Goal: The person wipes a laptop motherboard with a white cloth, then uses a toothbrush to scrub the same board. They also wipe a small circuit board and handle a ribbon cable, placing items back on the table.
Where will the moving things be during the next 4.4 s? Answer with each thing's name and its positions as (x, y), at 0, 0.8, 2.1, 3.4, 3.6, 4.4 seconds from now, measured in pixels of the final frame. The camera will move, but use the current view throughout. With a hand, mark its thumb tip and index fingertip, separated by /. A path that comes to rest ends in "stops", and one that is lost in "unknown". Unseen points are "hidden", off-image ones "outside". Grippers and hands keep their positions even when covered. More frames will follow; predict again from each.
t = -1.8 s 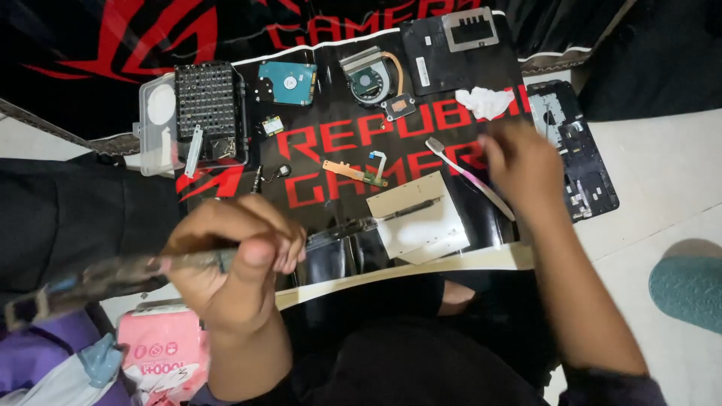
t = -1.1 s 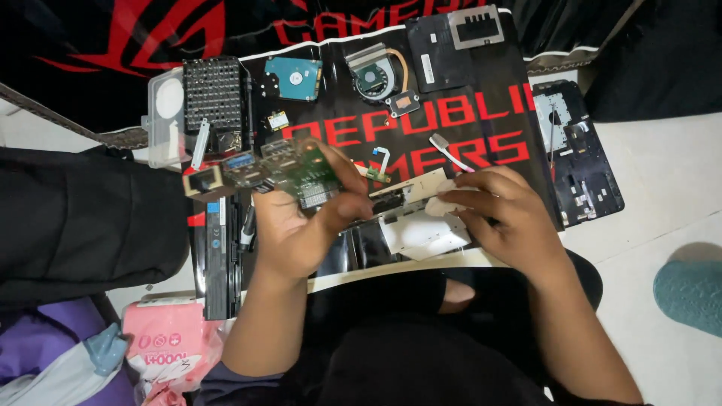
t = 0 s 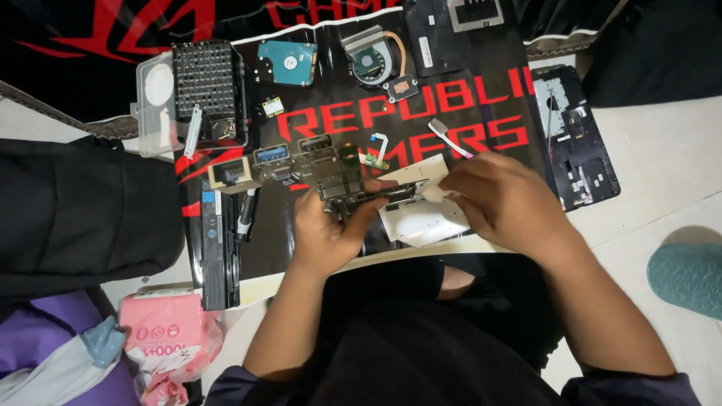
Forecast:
green laptop motherboard: (347, 186) (348, 191) (368, 148) (350, 156) (356, 156) (350, 166)
small white cloth: (435, 192) (443, 192) (417, 219) (484, 150) (477, 151) (474, 167)
left hand: (386, 196)/(375, 184) (391, 196)/(378, 185) (364, 203)/(348, 140) (369, 173)/(361, 155) (373, 173)/(366, 153) (372, 185)/(363, 166)
right hand: (455, 196)/(442, 188) (459, 192)/(448, 187) (432, 223)/(420, 210) (491, 170)/(459, 158) (485, 171)/(450, 159) (473, 186)/(460, 174)

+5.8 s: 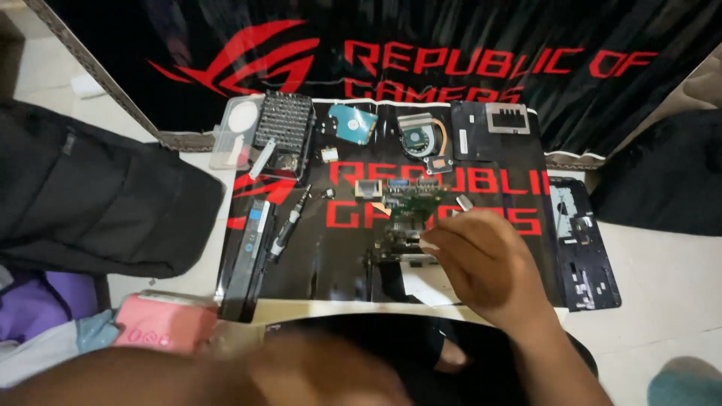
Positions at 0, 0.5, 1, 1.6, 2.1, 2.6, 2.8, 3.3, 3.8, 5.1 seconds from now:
small white cloth: (429, 244) (426, 255) (423, 252) (468, 244) (410, 249) (444, 222) (460, 221) (471, 214) (446, 213) (468, 202)
right hand: (430, 245)/(428, 239) (434, 254)/(429, 245) (427, 251)/(422, 244) (441, 269)/(458, 257) (427, 254)/(412, 241) (440, 243)/(416, 242) (443, 240)/(434, 235) (455, 228)/(450, 228) (439, 230)/(429, 220) (455, 217)/(452, 208)

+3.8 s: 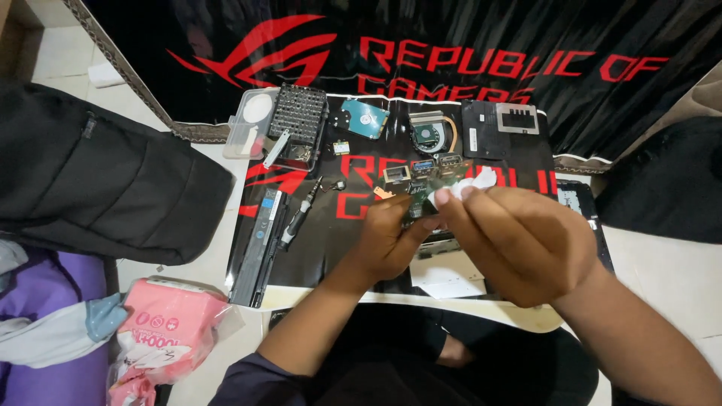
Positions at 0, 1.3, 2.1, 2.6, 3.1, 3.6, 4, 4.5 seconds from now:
green laptop motherboard: (422, 201) (428, 202) (420, 200) (419, 194) (444, 189) (444, 213) (441, 228) (385, 240)
small white cloth: (463, 187) (484, 177) (476, 193) (460, 190) (501, 186) (554, 203) (574, 219) (528, 232)
left hand: (432, 219)/(439, 213) (439, 219)/(451, 220) (432, 218)/(427, 227) (426, 214)/(428, 217) (446, 197)/(459, 218) (437, 168)/(461, 215) (513, 188)/(481, 217) (479, 220)/(462, 236)
right hand: (455, 205)/(446, 194) (471, 192)/(468, 183) (457, 222)/(450, 208) (448, 222)/(439, 208) (510, 196)/(508, 186) (567, 201)/(568, 199) (585, 226)/(586, 223) (516, 225)/(512, 221)

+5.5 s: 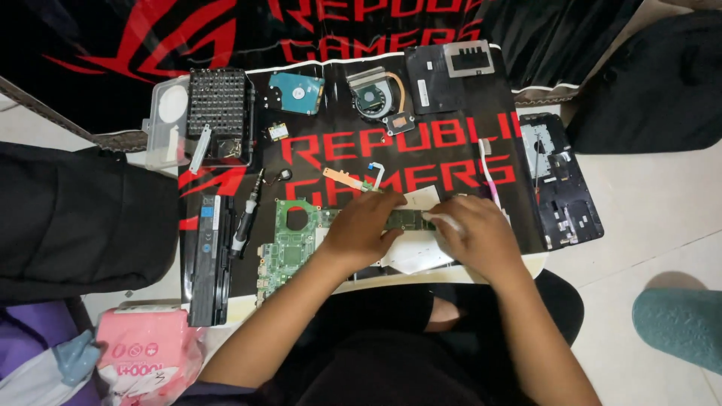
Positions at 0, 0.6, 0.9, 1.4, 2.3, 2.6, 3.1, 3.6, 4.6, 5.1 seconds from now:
small white cloth: (444, 221) (430, 226) hidden hidden hidden hidden hidden (428, 223) (423, 218) (423, 218)
left hand: (397, 233)/(404, 200) (398, 234)/(406, 203) (398, 233)/(406, 203) (398, 232)/(407, 199) (397, 229)/(408, 193) (395, 227)/(406, 189) stops
right hand: (437, 220)/(432, 214) (433, 226)/(425, 218) (431, 230)/(427, 224) (429, 230)/(425, 219) (431, 230)/(425, 218) (426, 230)/(428, 221) (435, 232)/(428, 218) (431, 227)/(425, 221) stops

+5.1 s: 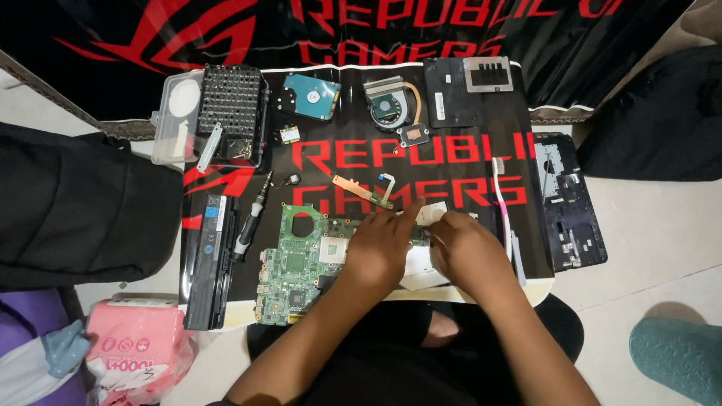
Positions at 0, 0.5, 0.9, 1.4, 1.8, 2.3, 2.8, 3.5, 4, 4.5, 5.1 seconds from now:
small white cloth: (434, 236) (433, 236) (433, 237) (449, 244) (446, 245) (450, 247) (446, 233) (447, 244) (436, 240) hidden hidden
left hand: (406, 241)/(416, 200) (407, 240)/(417, 207) (413, 239)/(415, 238) (411, 240)/(412, 238) (413, 238)/(412, 239) (409, 241)/(407, 244) (406, 243)/(406, 247) (410, 245)/(408, 245) (412, 246)/(410, 243) (410, 244)/(410, 242) (413, 240)/(413, 238)
right hand: (437, 246)/(432, 235) (440, 242)/(430, 234) (441, 241)/(433, 234) (446, 250)/(439, 236) (441, 261)/(436, 242) (441, 247)/(440, 240) (442, 234)/(445, 228) (446, 246)/(443, 239) (441, 241)/(437, 235) (437, 236)/(438, 234) (435, 238)/(435, 237)

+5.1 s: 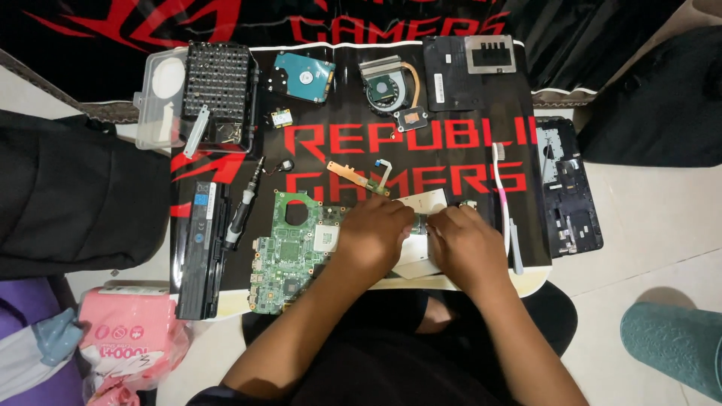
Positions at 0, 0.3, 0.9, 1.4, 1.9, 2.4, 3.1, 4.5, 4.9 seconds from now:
right hand: (432, 226)/(431, 224) (438, 231)/(432, 225) (439, 235)/(431, 225) (439, 231)/(433, 226) (435, 230)/(433, 227) (438, 232)/(434, 227) (435, 233)/(431, 224) (437, 236)/(429, 220) (435, 242)/(432, 220)

